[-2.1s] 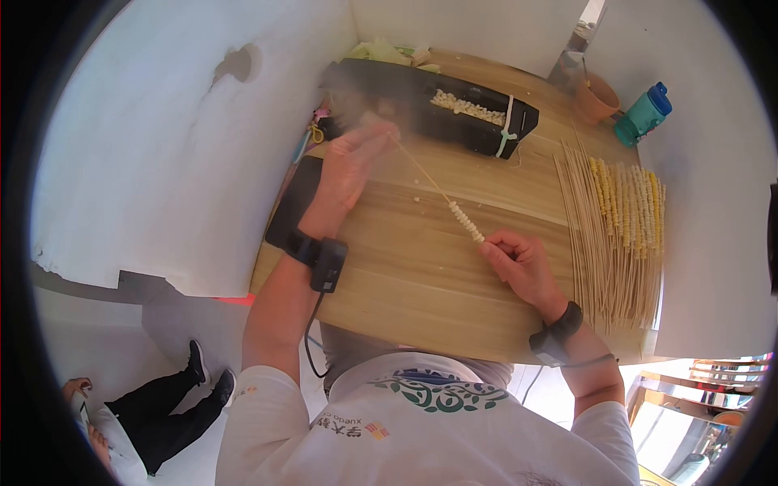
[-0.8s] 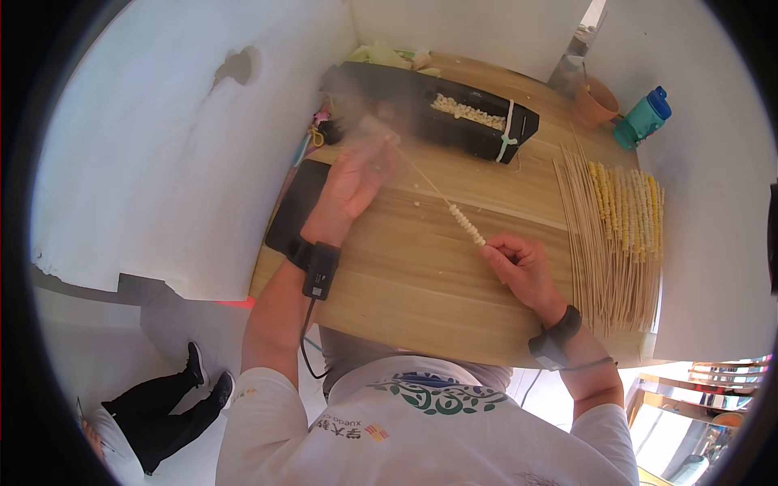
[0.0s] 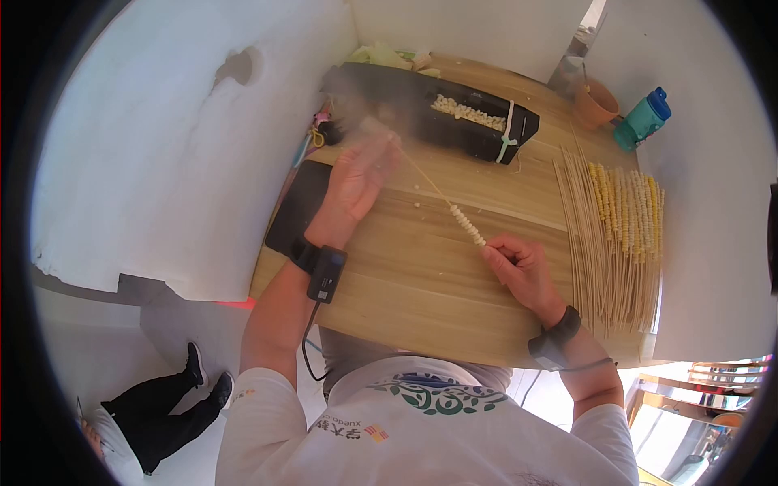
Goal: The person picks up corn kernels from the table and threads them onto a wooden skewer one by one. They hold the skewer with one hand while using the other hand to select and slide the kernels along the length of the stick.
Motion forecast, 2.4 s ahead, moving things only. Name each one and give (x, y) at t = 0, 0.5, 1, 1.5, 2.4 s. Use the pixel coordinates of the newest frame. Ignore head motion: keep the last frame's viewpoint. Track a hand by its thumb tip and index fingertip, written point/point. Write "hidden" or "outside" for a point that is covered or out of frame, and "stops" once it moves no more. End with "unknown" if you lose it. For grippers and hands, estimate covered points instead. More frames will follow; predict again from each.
left hand: (379, 139)/(389, 135) (385, 144)/(395, 138) (440, 182)/(447, 181) (451, 197)/(457, 197) (433, 178)/(444, 187)

